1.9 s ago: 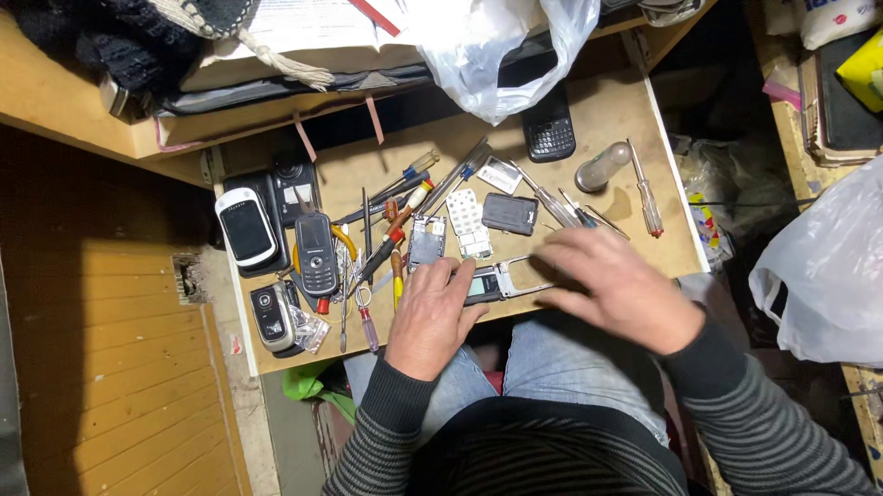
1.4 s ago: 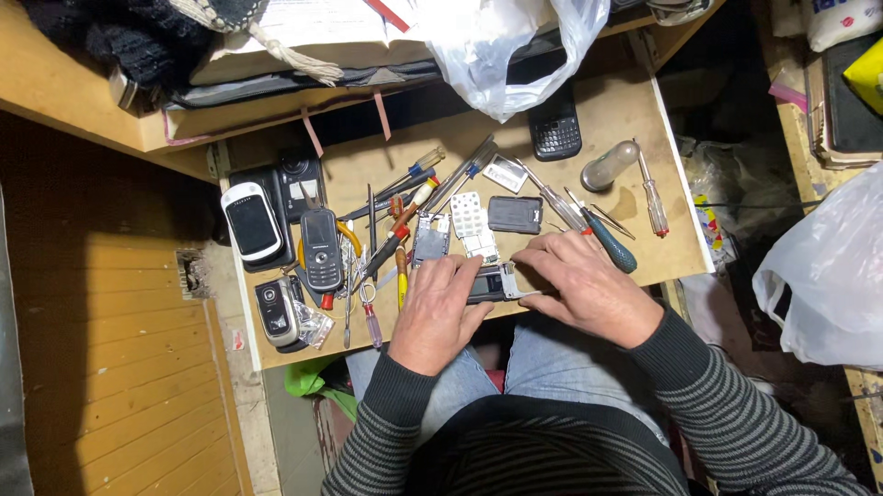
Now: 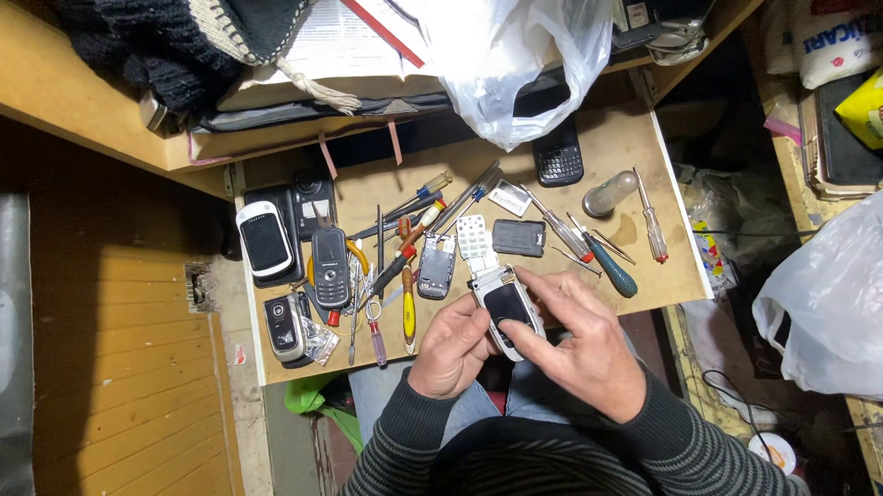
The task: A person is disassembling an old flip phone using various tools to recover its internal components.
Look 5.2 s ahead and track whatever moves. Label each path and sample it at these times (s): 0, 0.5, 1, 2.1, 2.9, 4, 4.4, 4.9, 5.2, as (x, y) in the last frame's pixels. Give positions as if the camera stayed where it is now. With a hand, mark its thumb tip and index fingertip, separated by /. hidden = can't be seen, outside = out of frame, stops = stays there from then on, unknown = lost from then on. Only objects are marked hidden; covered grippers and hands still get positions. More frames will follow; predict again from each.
silver flip phone, partly disassembled: (506, 311) (502, 314) (505, 320) (515, 324) (514, 325) (520, 328) (513, 330) (521, 325) (520, 323)
left hand: (486, 316)/(509, 295) (480, 310)/(510, 289) (488, 316)/(514, 297) (503, 325)/(518, 303) (496, 321)/(521, 302) (517, 329)/(530, 304) (494, 321)/(527, 313) (512, 331)/(530, 300) (515, 333)/(531, 301)
right hand: (506, 328)/(517, 271) (513, 325)/(516, 272) (524, 297)/(516, 274) (530, 294)/(529, 286) (529, 303)/(523, 294) (532, 300)/(528, 291) stops

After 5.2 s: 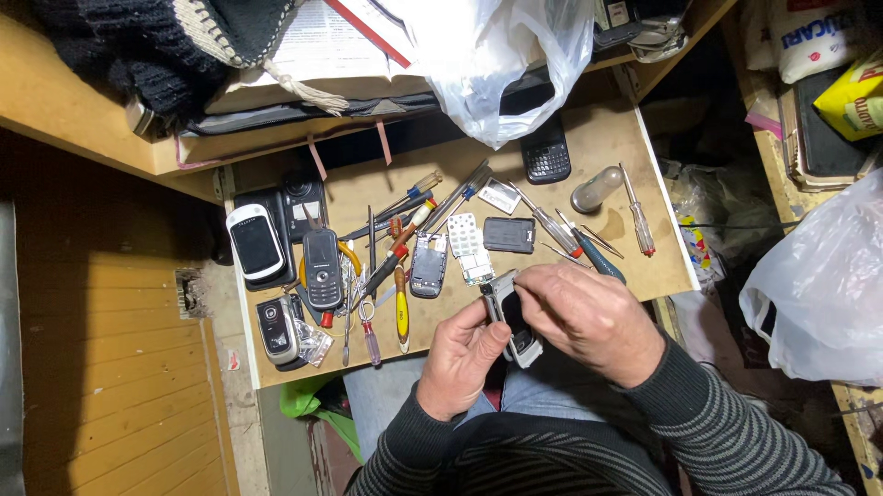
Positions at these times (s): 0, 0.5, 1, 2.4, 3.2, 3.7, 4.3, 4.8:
left hand: (507, 328)/(522, 296) (512, 328)/(518, 290) (494, 319)/(518, 309) (490, 310)/(485, 260) (496, 306)/(495, 277) (486, 306)/(494, 277) (482, 305)/(492, 280) (468, 298)/(485, 276)

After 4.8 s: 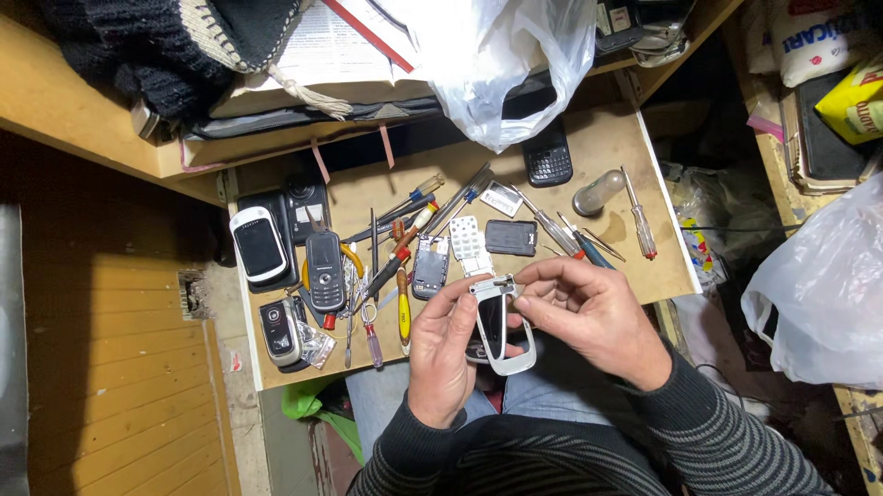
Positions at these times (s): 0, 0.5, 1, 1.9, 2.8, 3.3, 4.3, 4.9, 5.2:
silver flip phone, partly disassembled: (498, 321) (497, 318) (494, 309) (493, 313) (492, 317) (493, 311) (486, 301) (492, 300) (497, 301)
left hand: (470, 300)/(487, 279) (467, 304)/(483, 275) (476, 313)/(463, 264) (483, 317)/(473, 263) (475, 314)/(475, 264) (475, 312)/(465, 267) (489, 314)/(481, 299) (481, 315)/(488, 302) (491, 316)/(489, 300)
right hand: (520, 303)/(515, 286) (526, 303)/(520, 293) (507, 307)/(526, 286) (526, 305)/(515, 272) (515, 328)/(512, 272) (508, 332)/(515, 271) (505, 326)/(513, 285) (502, 308)/(515, 285) (518, 291)/(519, 287)

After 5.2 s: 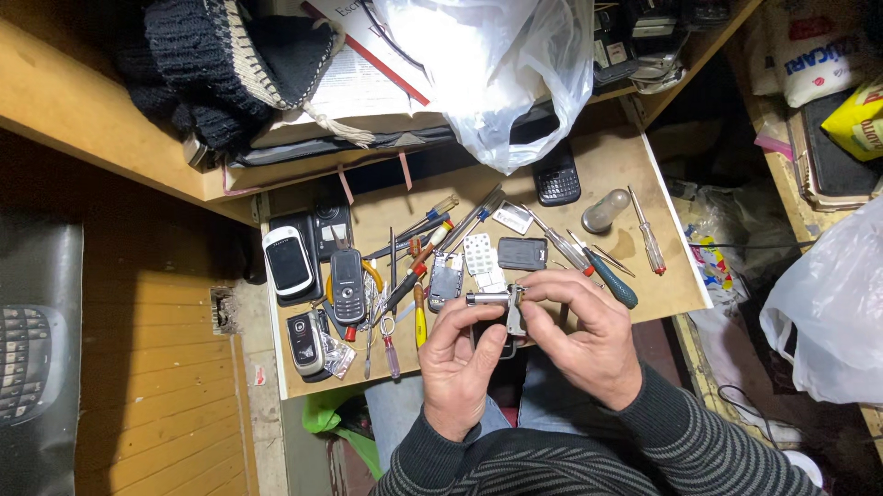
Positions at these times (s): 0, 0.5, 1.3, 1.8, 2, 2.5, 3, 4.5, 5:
silver flip phone, partly disassembled: (505, 313) (504, 314) (506, 315) (507, 318) (508, 320) (527, 327) (522, 326) (510, 325) (517, 331)
left hand: (500, 327)/(498, 312) (501, 330)/(495, 312) (501, 328)/(493, 305) (497, 326)/(477, 289) (500, 333)/(481, 297) (507, 350)/(511, 334) (510, 350)/(511, 336) (529, 352)/(502, 299) (522, 355)/(513, 305)
right hand: (525, 304)/(526, 300) (525, 308)/(531, 293) (525, 312)/(536, 299) (508, 348)/(521, 286) (512, 343)/(516, 282) (528, 361)/(503, 291) (532, 360)/(512, 291) (539, 346)/(524, 296) (549, 319)/(534, 318)

